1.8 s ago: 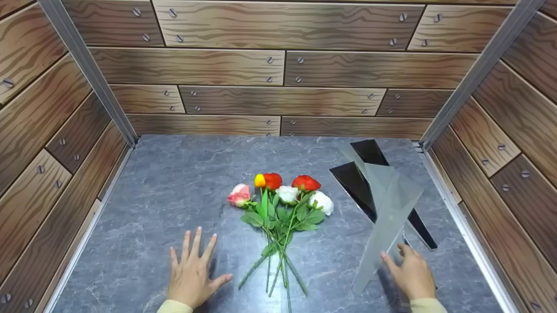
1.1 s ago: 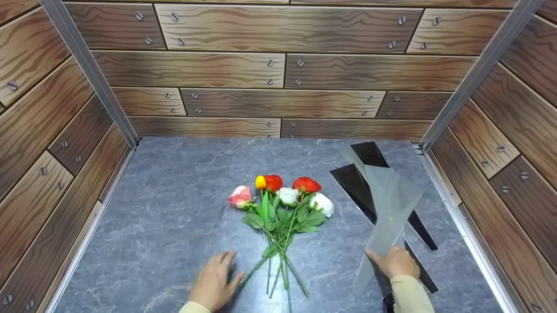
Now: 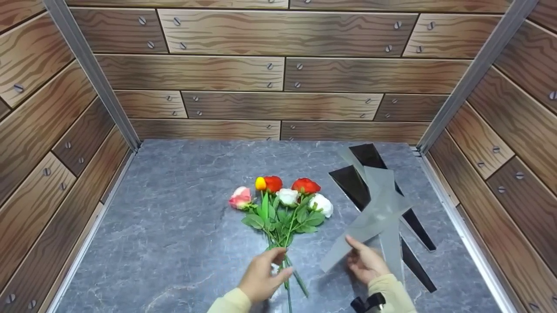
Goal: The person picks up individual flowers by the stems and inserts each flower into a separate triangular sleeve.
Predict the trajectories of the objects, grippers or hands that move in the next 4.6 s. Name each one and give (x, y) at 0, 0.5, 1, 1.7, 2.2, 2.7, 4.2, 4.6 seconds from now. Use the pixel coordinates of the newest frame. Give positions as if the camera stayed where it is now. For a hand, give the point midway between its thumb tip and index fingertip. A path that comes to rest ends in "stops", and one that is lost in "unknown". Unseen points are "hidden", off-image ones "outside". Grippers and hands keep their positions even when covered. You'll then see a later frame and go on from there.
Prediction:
translucent triangular plastic sleeve: (369, 224) (343, 229) (334, 238) (320, 243) (312, 240) (304, 239) (305, 244) (285, 250)
left hand: (299, 260) (313, 255) (306, 266) (267, 266) (239, 255) (220, 247) (243, 245) (284, 246)
right hand: (353, 240) (329, 242) (340, 235) (372, 230) (379, 232) (371, 235) (363, 235) (348, 239)

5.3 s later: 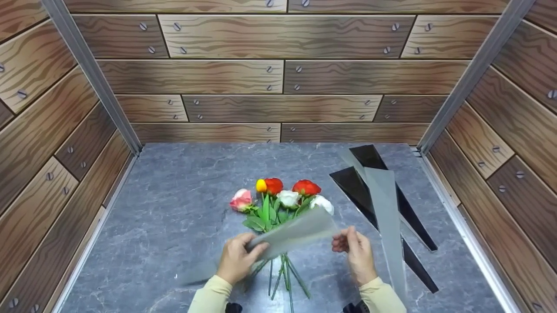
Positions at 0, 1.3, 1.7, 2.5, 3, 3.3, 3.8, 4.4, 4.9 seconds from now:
translucent triangular plastic sleeve: (277, 241) (256, 226) (256, 227) (263, 233) (273, 243) (278, 254) (276, 254) (278, 254) (285, 247)
pink rose with green stem: (262, 229) (269, 235) (268, 239) (293, 220) (344, 203) (360, 196) (391, 191) (387, 192) (353, 206)
left hand: (274, 246) (256, 235) (255, 237) (263, 243) (271, 251) (275, 258) (273, 261) (276, 261) (286, 255)
right hand: (347, 234) (307, 258) (294, 249) (314, 238) (348, 221) (359, 214) (384, 200) (379, 200) (349, 215)

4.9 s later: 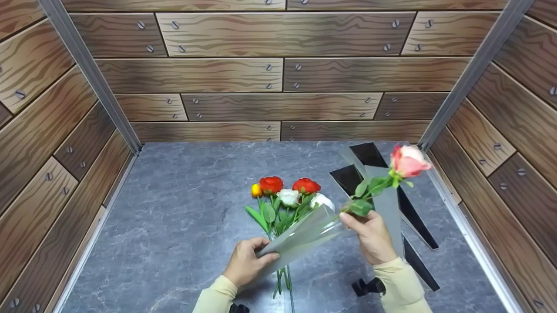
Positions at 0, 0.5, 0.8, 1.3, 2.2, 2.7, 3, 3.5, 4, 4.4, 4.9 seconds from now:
pink rose with green stem: (353, 204) (349, 211) (343, 218) (340, 218) (332, 217) (332, 218) (335, 220) (320, 226) (310, 230) stops
left hand: (286, 254) (289, 255) (292, 257) (292, 255) (288, 252) (287, 254) (291, 256) (296, 252) (299, 245) stops
right hand: (349, 214) (342, 219) (337, 225) (339, 224) (366, 195) (374, 194) (379, 194) (358, 201) (343, 208) (382, 190) (372, 196)

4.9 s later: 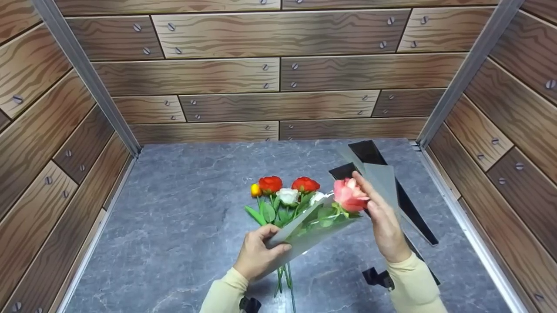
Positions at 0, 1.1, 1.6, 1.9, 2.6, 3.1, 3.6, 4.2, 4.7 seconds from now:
translucent triangular plastic sleeve: (288, 243) (286, 241) (287, 241) (289, 243) (304, 244) (304, 246) (263, 209) (203, 197) (194, 209)
pink rose with green stem: (306, 230) (292, 239) (293, 239) (295, 240) (312, 237) (313, 239) (271, 197) (203, 189) (193, 201)
left hand: (296, 243) (297, 239) (298, 240) (299, 244) (289, 263) (286, 264) (257, 239) (212, 221) (204, 224)
right hand: (369, 193) (347, 212) (352, 204) (347, 210) (373, 202) (376, 203) (381, 206) (380, 219) (375, 224)

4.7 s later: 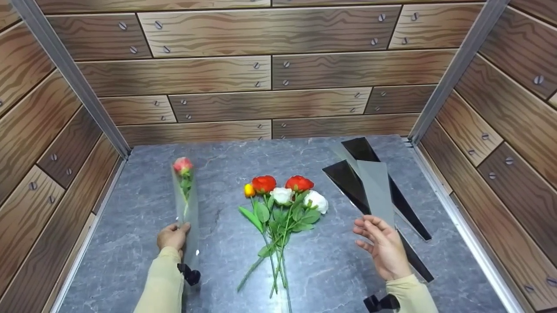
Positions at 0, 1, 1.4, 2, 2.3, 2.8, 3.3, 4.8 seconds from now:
translucent triangular plastic sleeve: (186, 211) (169, 220) stops
pink rose with green stem: (185, 203) (168, 210) stops
translucent triangular plastic sleeve: (381, 210) (381, 210) (381, 210) (381, 210) (381, 210) (381, 226) (374, 226) (326, 235)
left hand: (197, 226) (179, 232) (179, 229) (188, 229) (206, 231) (221, 234) (228, 242) (299, 260)
right hand: (369, 222) (367, 227) (368, 229) (396, 232) (395, 239) (394, 243) (394, 244) (318, 248)

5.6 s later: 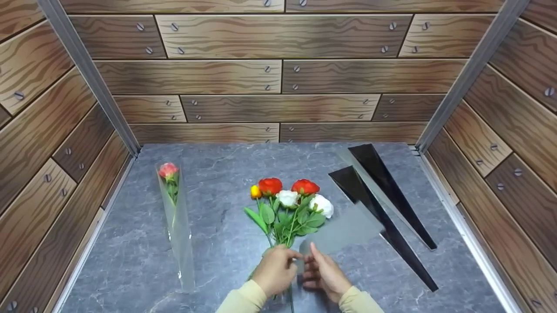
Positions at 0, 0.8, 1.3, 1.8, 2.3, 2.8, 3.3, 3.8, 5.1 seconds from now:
translucent triangular plastic sleeve: (332, 237) (312, 247) (306, 243) (321, 237) (317, 243) (318, 242) (321, 236) (313, 237) (301, 245)
left hand: (307, 263) (289, 280) (277, 272) (251, 264) (239, 262) (238, 263) (238, 263) (247, 260) (268, 265)
right hand: (313, 253) (322, 235) (350, 225) (388, 221) (385, 227) (386, 232) (391, 224) (379, 224) (367, 223)

